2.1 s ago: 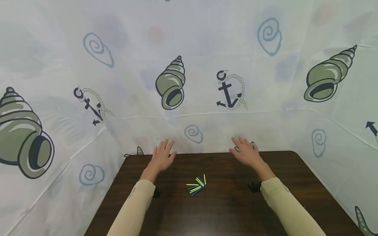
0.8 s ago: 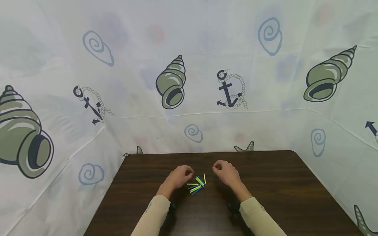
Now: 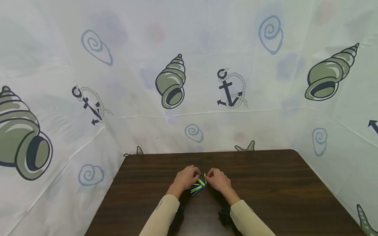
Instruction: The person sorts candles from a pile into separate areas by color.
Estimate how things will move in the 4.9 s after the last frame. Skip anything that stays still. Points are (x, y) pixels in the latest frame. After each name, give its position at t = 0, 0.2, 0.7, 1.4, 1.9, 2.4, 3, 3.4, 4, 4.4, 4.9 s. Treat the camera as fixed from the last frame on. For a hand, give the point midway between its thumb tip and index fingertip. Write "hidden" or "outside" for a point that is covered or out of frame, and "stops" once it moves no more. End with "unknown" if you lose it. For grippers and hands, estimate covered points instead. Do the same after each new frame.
yellow candle: (205, 178) (205, 178) (206, 177) (205, 176) (205, 178) (207, 178) (218, 173) (224, 171) stops
right hand: (202, 177) (202, 178) (202, 179) (202, 179) (202, 179) (205, 180) (216, 175) (222, 172) (224, 173) stops

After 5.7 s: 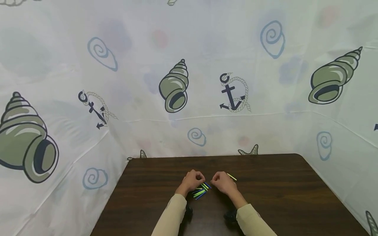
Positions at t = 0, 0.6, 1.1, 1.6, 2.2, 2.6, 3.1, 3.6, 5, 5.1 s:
blue candle: (207, 185) (206, 185) (206, 185) (206, 184) (207, 182) (211, 184) (223, 188) (237, 188) (245, 188) (245, 189)
right hand: (208, 181) (204, 185) (204, 186) (204, 187) (206, 188) (210, 191) (221, 194) (236, 193) (245, 194) (245, 194)

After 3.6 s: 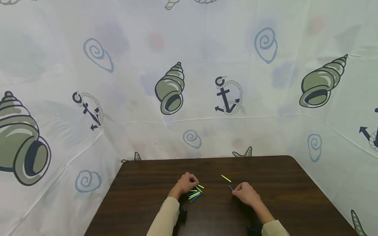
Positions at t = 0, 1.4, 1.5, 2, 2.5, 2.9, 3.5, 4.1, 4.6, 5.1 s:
blue candle: (232, 189) (239, 189) (239, 190) (240, 189) (240, 190) stops
right hand: (231, 194) (239, 195) (239, 195) (239, 195) (231, 186) (215, 181) (200, 181) (196, 182) (197, 183) (197, 186)

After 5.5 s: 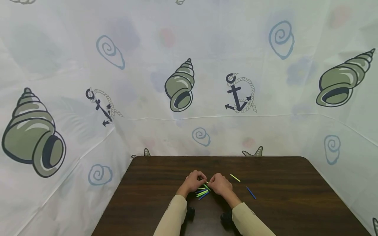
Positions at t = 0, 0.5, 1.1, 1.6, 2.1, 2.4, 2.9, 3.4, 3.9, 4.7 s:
yellow candle: (207, 183) (207, 182) (211, 180) (221, 176) (230, 175) (235, 174) stops
right hand: (206, 186) (206, 186) (210, 184) (220, 180) (229, 178) (234, 177) (234, 178) (234, 177) (231, 174) (205, 184)

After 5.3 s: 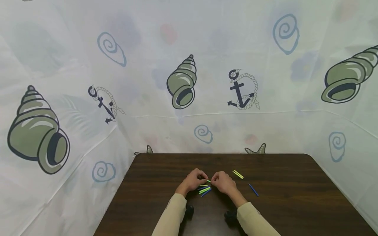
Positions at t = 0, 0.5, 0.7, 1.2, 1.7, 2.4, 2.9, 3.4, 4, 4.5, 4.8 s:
green candle: (209, 181) (210, 181) (213, 180) (216, 175) (219, 170) stops
left hand: (202, 180) (201, 180) (202, 180) (199, 181) (195, 182) (193, 185) stops
right hand: (207, 182) (209, 182) (211, 181) (215, 174) (218, 171) (217, 171) (218, 172) (215, 171) (202, 180) (200, 185) (200, 186)

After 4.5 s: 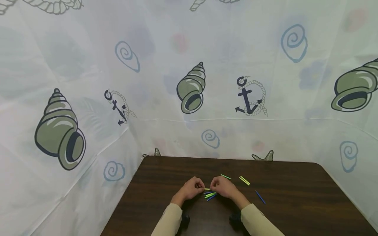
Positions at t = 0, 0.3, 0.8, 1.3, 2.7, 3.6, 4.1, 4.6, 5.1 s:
yellow candle: (209, 189) (208, 189) (208, 189) (207, 189) (216, 185) (238, 176) (246, 176) stops
right hand: (206, 189) (206, 189) (206, 190) (205, 191) (216, 188) (236, 180) (244, 179) (244, 180) (243, 177)

